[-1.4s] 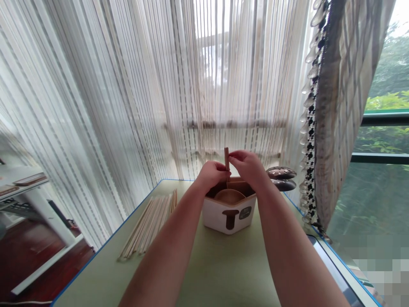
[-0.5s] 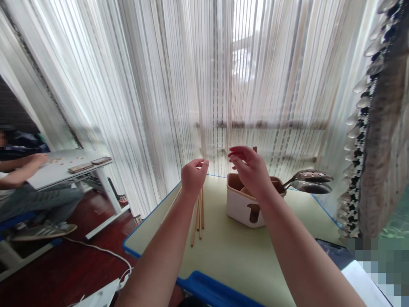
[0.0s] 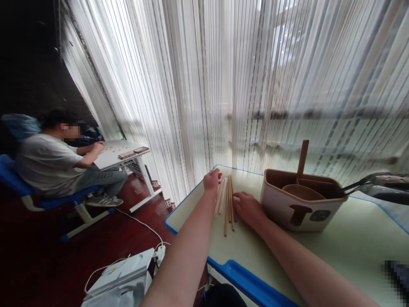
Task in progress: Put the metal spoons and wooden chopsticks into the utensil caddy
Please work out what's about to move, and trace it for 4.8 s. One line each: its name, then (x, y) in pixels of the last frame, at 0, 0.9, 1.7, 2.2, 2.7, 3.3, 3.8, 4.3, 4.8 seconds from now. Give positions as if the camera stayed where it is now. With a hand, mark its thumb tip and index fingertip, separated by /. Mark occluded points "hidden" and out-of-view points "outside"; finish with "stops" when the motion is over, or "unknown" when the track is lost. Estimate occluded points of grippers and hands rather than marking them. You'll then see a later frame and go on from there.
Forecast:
wooden chopstick: (232, 203) (232, 204) (250, 189) (266, 163) (267, 161) (282, 152) (330, 139) outside (382, 127)
left hand: (218, 168)/(220, 171) (230, 176)/(231, 179) (231, 184)/(236, 174) (245, 181)/(248, 179) (252, 187)/(252, 183) (262, 191)/(261, 187) (297, 182)/(296, 178) (357, 160)/(355, 156) (348, 160)/(350, 156)
right hand: (235, 198)/(231, 196) (237, 204)/(235, 202) (242, 189)/(244, 194) (270, 164)/(266, 163) (273, 155)/(270, 152) (289, 150)/(286, 148) (371, 125)/(358, 124) outside outside/(401, 118)

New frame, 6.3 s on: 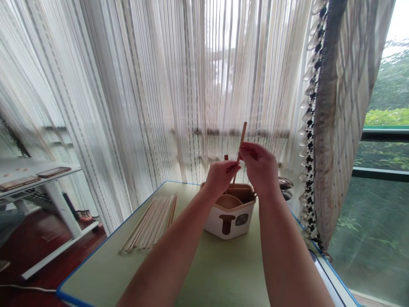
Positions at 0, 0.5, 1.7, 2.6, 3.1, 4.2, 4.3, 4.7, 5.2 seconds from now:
bunch of brown wooden chopsticks: (226, 158) (226, 158) (226, 158) (226, 158) (226, 158) (227, 174) (228, 174) (226, 170) (226, 170)
wooden chopstick: (240, 153) (239, 154) (241, 165) (240, 172) (234, 171) hidden hidden hidden hidden
left hand: (240, 167)/(242, 166) (239, 168)/(241, 170) (241, 176)/(241, 180) (240, 180)/(238, 184) unknown
right hand: (243, 149)/(241, 144) (242, 150)/(241, 144) (241, 153)/(241, 150) (240, 159)/(239, 156) (234, 158)/(232, 155) (227, 170)/(228, 168) (227, 171)/(229, 169) (230, 170)/(232, 167) (181, 182)/(183, 181)

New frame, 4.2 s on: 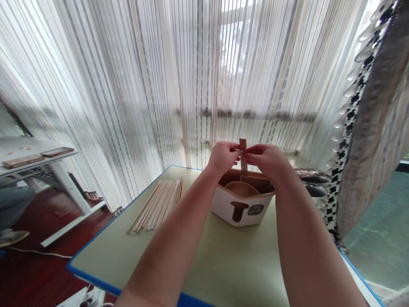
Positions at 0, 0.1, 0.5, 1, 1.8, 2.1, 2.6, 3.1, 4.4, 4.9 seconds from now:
wooden chopstick: hidden hidden hidden (168, 219) (178, 222) (178, 219) (183, 170) (198, 161) (312, 120) (278, 132)
left hand: (245, 151)/(246, 149) (246, 153)/(247, 152) (236, 158)/(236, 152) (174, 165)/(173, 161) (174, 181)/(172, 177) (170, 180)/(170, 177) (182, 192)/(188, 183) (194, 193)/(198, 188) (270, 158)/(273, 157) (264, 159)/(264, 161)
right hand: (242, 154)/(243, 153) (242, 155)/(243, 153) (245, 155)/(247, 152) (194, 164)/(195, 163) (182, 219)/(175, 223) (183, 213)/(175, 216) (181, 181)/(180, 179) (198, 158)/(199, 155) (316, 115)/(308, 109) (279, 126)/(275, 125)

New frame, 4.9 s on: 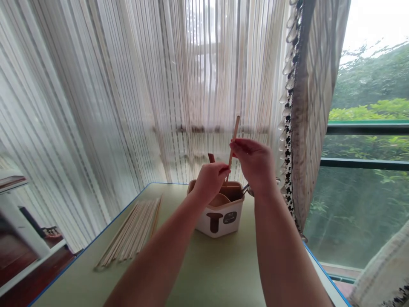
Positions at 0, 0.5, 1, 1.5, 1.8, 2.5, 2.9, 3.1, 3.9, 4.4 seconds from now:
bunch of brown wooden chopsticks: (212, 159) (212, 159) (212, 159) (212, 159) (212, 159) (215, 171) stops
wooden chopstick: (233, 148) (225, 155) (225, 160) (224, 167) (224, 170) hidden hidden hidden hidden hidden
left hand: (230, 171)/(231, 172) (226, 172)/(226, 180) (226, 174)/(226, 179) (224, 178)/(224, 183) (223, 179)/(222, 184) (214, 167)/(215, 165) (214, 167)/(214, 165) (216, 168)/(214, 167) (207, 174)/(205, 170) (145, 194)/(145, 192)
right hand: (233, 144)/(232, 142) (226, 149)/(224, 149) (224, 149)/(222, 149) (223, 152)/(221, 153) (223, 154)/(220, 153) (214, 163)/(213, 163) (213, 163)/(214, 164) (214, 166)/(215, 165) (218, 162)/(217, 159) (161, 182)/(154, 176)

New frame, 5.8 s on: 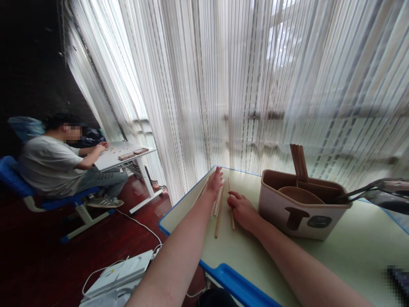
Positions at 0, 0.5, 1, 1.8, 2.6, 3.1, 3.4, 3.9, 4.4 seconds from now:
wooden chopstick: (231, 206) (234, 196) (235, 181) (244, 168) (260, 163) (275, 162) (376, 124) outside (373, 130)
left hand: (217, 167)/(221, 168) (225, 178)/(226, 172) (236, 185)/(236, 182) (238, 183)/(239, 180) (247, 187)/(248, 183) (263, 184)/(263, 181) (310, 170)/(312, 168) (341, 167)/(342, 162) (344, 166)/(340, 160)
right hand: (235, 205)/(228, 207) (235, 201)/(233, 201) (239, 183)/(239, 181) (253, 158)/(251, 154) (272, 148)/(270, 143) (284, 143)/(280, 136) (396, 111)/(396, 98) outside (376, 116)/(375, 110)

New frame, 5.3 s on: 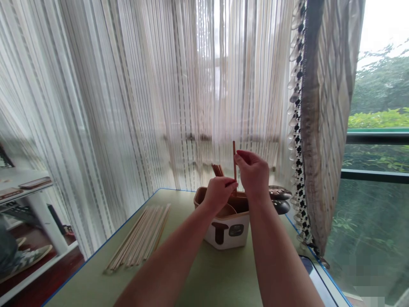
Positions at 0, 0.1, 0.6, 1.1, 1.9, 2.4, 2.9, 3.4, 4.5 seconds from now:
bunch of brown wooden chopsticks: (218, 171) (218, 171) (218, 171) (218, 171) (218, 171) (218, 180) (218, 177) (217, 179) (216, 180)
wooden chopstick: (235, 167) (236, 167) (232, 172) (232, 178) (227, 176) (225, 178) (225, 179) hidden hidden
left hand: (238, 184)/(239, 187) (236, 184)/(239, 189) (233, 182)/(234, 185) (234, 184)/(236, 188) (213, 166)/(212, 166) (224, 174)/(222, 170) (223, 170)/(222, 166) (223, 174)/(223, 171) (221, 177)/(220, 172)
right hand: (238, 154)/(237, 152) (237, 155)/(236, 152) (230, 161)/(229, 161) (229, 163)/(228, 161) (224, 165)/(223, 165) (223, 167)/(221, 165) (225, 171)/(221, 169) (223, 172)/(219, 170) (220, 173)/(219, 173)

